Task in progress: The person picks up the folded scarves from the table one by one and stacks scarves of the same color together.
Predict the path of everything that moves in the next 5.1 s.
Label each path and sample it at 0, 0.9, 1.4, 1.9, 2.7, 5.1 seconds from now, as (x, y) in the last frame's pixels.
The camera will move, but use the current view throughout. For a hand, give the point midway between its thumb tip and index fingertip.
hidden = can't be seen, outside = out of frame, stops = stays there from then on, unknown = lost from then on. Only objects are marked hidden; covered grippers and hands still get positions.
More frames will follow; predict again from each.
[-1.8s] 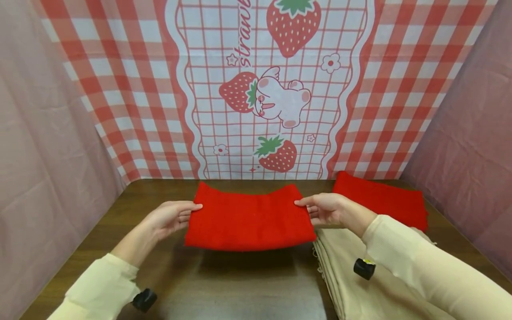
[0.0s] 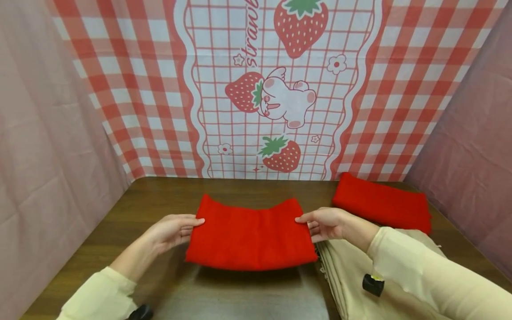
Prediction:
folded red scarf: (250, 237) (252, 246) (253, 254) stops
left hand: (210, 217) (212, 225) (212, 235) (207, 245) (216, 232) (244, 255)
right hand: (299, 221) (303, 232) (304, 238) (309, 240) (310, 229) unknown

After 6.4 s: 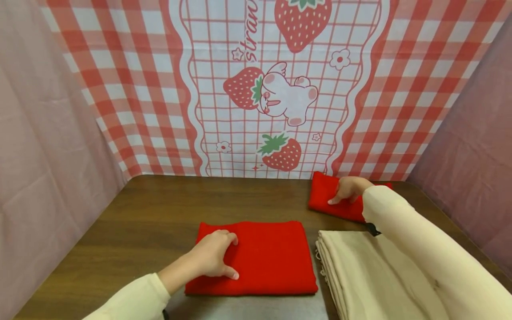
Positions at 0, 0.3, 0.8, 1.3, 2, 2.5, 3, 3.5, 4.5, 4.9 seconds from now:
folded red scarf: (352, 199) (342, 198) (324, 197) (306, 197) (287, 198) (280, 198) stops
left hand: (243, 261) (244, 261) (244, 261) (244, 262) (243, 262) (243, 262) (243, 244) (250, 210) (251, 190) (251, 191)
right hand: (336, 200) (327, 199) (310, 199) (295, 199) (275, 201) (269, 199) (275, 189) (298, 178) (316, 183) (319, 190)

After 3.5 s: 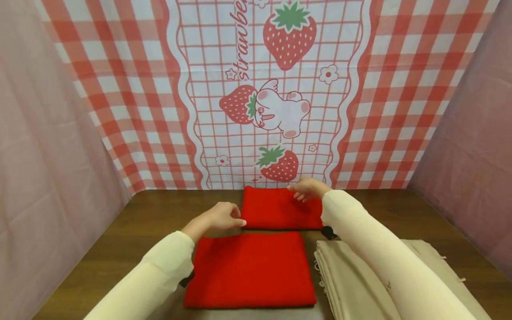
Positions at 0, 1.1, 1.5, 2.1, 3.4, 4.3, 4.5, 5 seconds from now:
left hand: (247, 220) (249, 200) (249, 202) (250, 202) (257, 200) (254, 192) (253, 193) (247, 193)
right hand: (295, 188) (316, 192) (318, 199) (317, 202) (317, 202) (319, 193) stops

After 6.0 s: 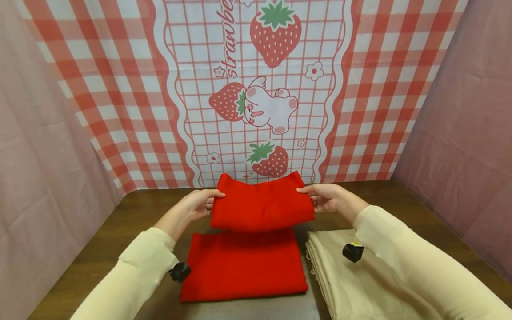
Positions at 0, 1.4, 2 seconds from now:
folded red scarf: (262, 206) (245, 232) hidden
left hand: (230, 194) (212, 217) unknown
right hand: (301, 193) (294, 219) unknown

